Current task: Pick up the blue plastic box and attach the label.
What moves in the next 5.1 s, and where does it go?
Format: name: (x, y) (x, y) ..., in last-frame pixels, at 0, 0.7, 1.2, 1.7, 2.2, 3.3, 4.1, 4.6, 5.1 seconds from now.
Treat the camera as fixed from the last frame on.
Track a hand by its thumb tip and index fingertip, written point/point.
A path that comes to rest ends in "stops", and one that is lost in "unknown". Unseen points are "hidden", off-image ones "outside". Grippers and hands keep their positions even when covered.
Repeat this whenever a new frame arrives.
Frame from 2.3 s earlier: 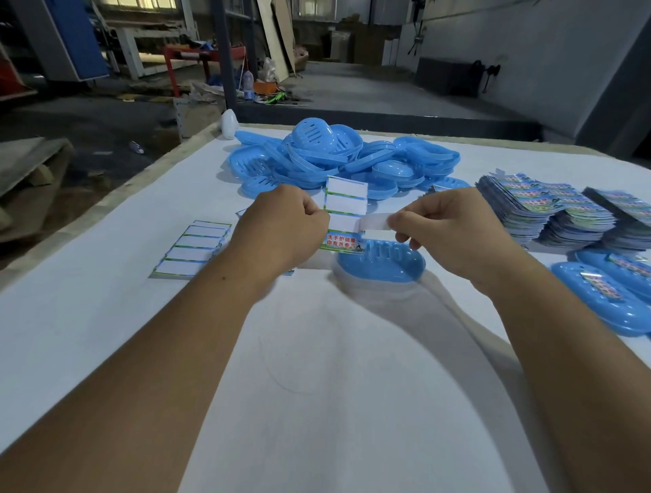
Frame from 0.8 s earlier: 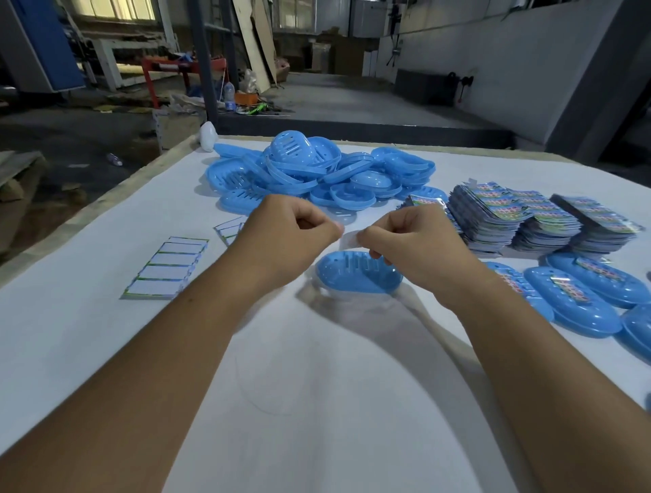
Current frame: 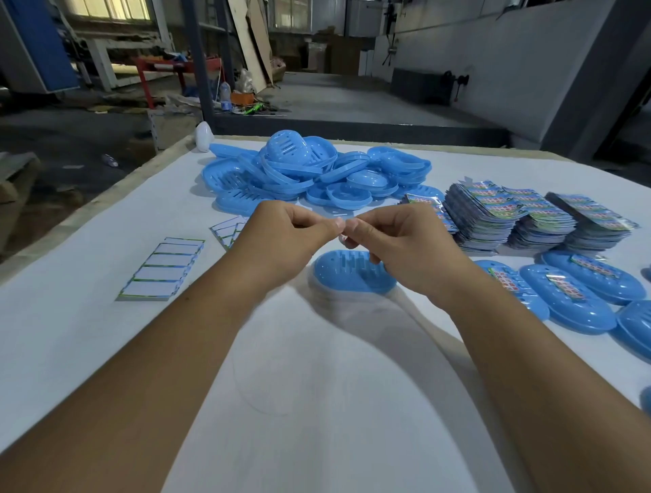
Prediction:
blue plastic soap box: (354, 271) (354, 271) (354, 271) (360, 275) (362, 277) (350, 276) (460, 305) (495, 305) (487, 279)
small colorful sticker label: (343, 229) (350, 235) (354, 256) (356, 262) (358, 263) (353, 267) hidden hidden hidden
left hand: (343, 216)/(340, 236) (332, 221)/(325, 240) (347, 242)/(335, 259) (343, 251)/(329, 267) (345, 253)/(331, 268) (324, 208)/(310, 233) (332, 222)/(315, 241) (332, 228)/(315, 248) (326, 235)/(310, 253)
right hand: (344, 220)/(344, 241) (365, 227)/(371, 245) (362, 249)/(392, 264) (364, 255)/(384, 267) (360, 256)/(377, 268) (338, 281)/(328, 237) (421, 274)/(454, 280) (452, 269)/(477, 274) (368, 270)/(364, 268)

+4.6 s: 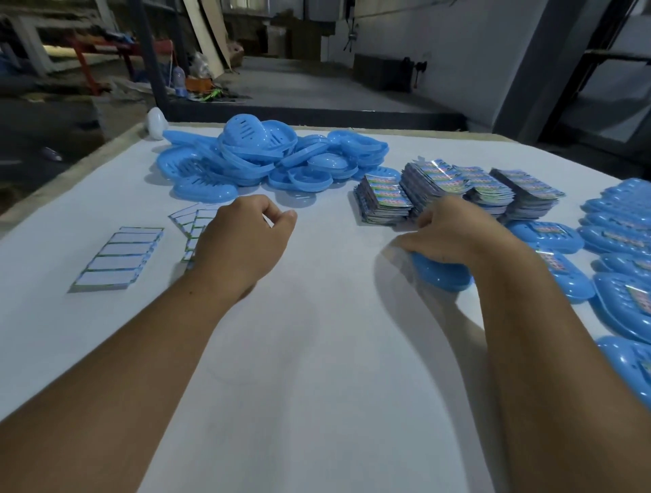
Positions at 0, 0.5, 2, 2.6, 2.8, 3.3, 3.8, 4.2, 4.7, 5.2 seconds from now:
blue plastic soap box: (441, 268) (422, 248) stops
blue plastic soap box: (204, 190) (204, 190) (295, 213) (306, 234) (307, 245) (304, 253) stops
small colorful sticker label: hidden hidden hidden hidden hidden (228, 260) (228, 260) (228, 260) (255, 248) (286, 233)
white label backing sheet: (199, 247) (199, 247) (199, 247) (199, 247) (199, 247) (199, 247) (202, 238) (206, 242) (211, 229) (263, 196)
left hand: (292, 208)/(276, 229) (287, 215)/(272, 233) (331, 223)/(269, 202) (289, 218)/(274, 218) (277, 230)/(268, 225) (226, 214)/(201, 218) (225, 241)/(192, 225) (221, 239)/(197, 228) (249, 244)/(211, 234) (276, 209)/(275, 202)
right hand: (407, 242)/(429, 244) (329, 247)/(325, 244) (289, 256)/(302, 194) (317, 254)/(310, 212) (315, 265)/(307, 224) (315, 248)/(312, 199) (307, 243)/(307, 206) (307, 243)/(308, 208) (304, 243)/(308, 208) (301, 224)/(318, 207)

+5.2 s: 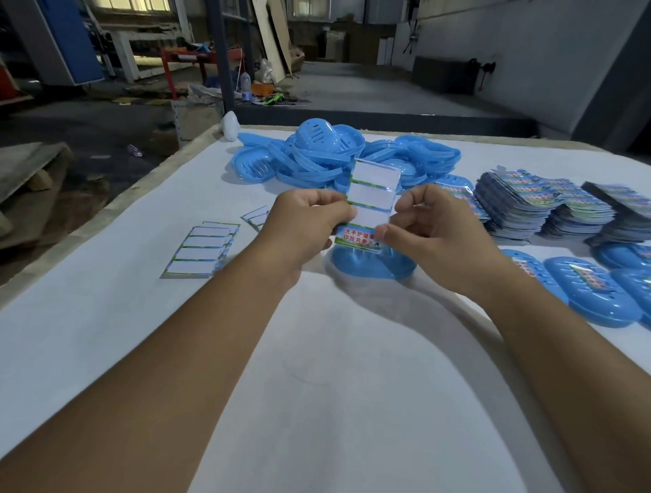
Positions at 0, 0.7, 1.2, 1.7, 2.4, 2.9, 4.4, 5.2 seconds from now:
small colorful sticker label: (359, 239) (387, 225) (380, 227) hidden hidden hidden hidden hidden
white label backing sheet: (368, 204) (382, 197) (382, 190) (378, 197) (381, 198) (379, 201) (399, 181) (400, 183)
left hand: (353, 214)/(352, 207) (372, 224)/(361, 199) (375, 219)/(364, 197) (380, 230)/(368, 208) (372, 230)/(362, 218) (366, 232)/(360, 222) (383, 203)/(378, 214) (382, 214)/(385, 215)
right hand: (376, 231)/(396, 215) (402, 207)/(425, 201) (375, 222)/(385, 237) (380, 237)/(385, 249) (383, 235)/(388, 247) (382, 240)/(392, 252) (391, 214)/(379, 223) (388, 212)/(381, 225)

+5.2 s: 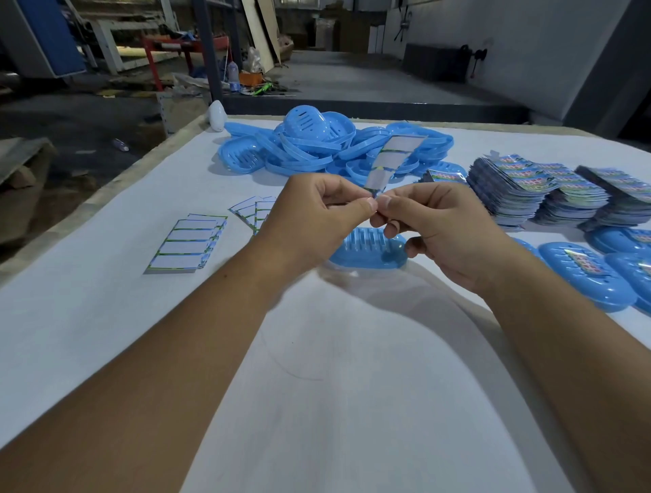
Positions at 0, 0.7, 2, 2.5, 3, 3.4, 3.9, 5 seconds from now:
small colorful sticker label: hidden (347, 198) (329, 157) (372, 205) (379, 212) (386, 192) (376, 193) (367, 234)
white label backing sheet: (390, 166) (372, 181) (278, 247) stops
left hand: (373, 202)/(376, 202) (334, 189)/(335, 206) (317, 151)/(314, 162) (356, 195)/(342, 193) (364, 200)/(352, 198) (346, 200)/(345, 212) (363, 199)/(357, 209) (359, 224)/(341, 243)
right hand: (379, 200)/(372, 213) (392, 211)/(385, 222) (314, 248)/(324, 270) (386, 197)/(383, 218) (387, 216)/(398, 225) (399, 194)/(408, 205) (399, 188)/(391, 187) (373, 226)/(392, 241)

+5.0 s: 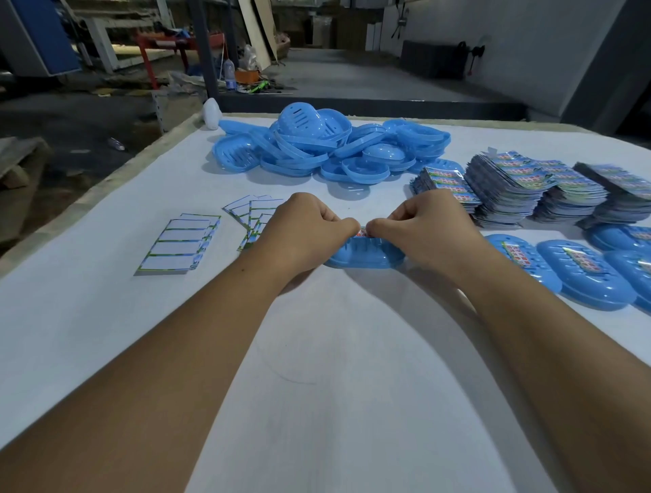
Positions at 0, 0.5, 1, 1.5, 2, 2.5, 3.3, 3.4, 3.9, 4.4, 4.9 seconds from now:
blue plastic soap box: (364, 251) (365, 252) (366, 251) (355, 246) (411, 245) (479, 248) hidden hidden hidden hidden hidden
blue plastic soap box: (300, 120) (300, 120) (300, 120) (300, 120) (300, 120) (300, 120) (300, 120) (300, 120) (300, 120) (297, 137) (346, 152)
left hand: (354, 223)/(336, 242) (359, 230)/(340, 245) (362, 227)/(335, 231) (320, 190)/(313, 196) (335, 198)/(326, 198) (349, 207)/(339, 207) (261, 178)/(259, 189) (262, 183)/(260, 194) (274, 161)/(294, 135) (295, 129)/(287, 126) (309, 141)/(320, 154)
right hand: (368, 225)/(388, 240) (368, 229)/(385, 242) (369, 228)/(392, 241) (346, 246)/(347, 205) (392, 245)/(410, 222) (467, 246)/(481, 233) (353, 211)/(354, 205) (352, 222)/(351, 221) (349, 225)/(348, 222) (348, 221)/(347, 218) (356, 191)/(380, 130)

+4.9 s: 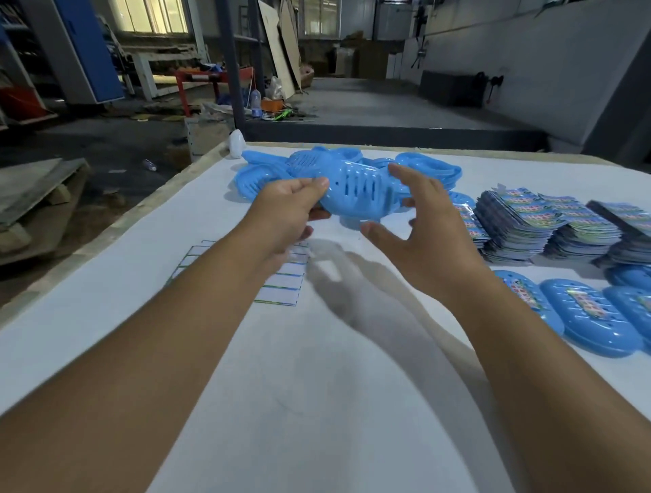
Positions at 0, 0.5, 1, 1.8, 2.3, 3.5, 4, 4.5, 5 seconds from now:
blue plastic soap box: (356, 190) (366, 262) (364, 275) (363, 275) (363, 276) (367, 282) stops
white label backing sheet: (285, 280) (285, 280) (286, 286) (294, 305) stops
label sheet with two colorful stickers: hidden hidden hidden (286, 267) (282, 250) (363, 224) stops
left hand: (323, 179)/(332, 191) (291, 214)/(294, 231) (296, 260)/(270, 242) (289, 265)/(290, 245) (281, 225)/(277, 217) (337, 226)/(320, 211) (342, 226)/(324, 211) (354, 235)/(340, 226) (354, 235)/(344, 232)
right hand: (365, 227)/(389, 170) (354, 286)/(364, 237) (351, 296)/(360, 251) (350, 297)/(361, 252) (348, 298)/(361, 249) (373, 228)/(382, 217) (369, 231)/(387, 223) (364, 240)/(366, 259) (366, 242)/(368, 262)

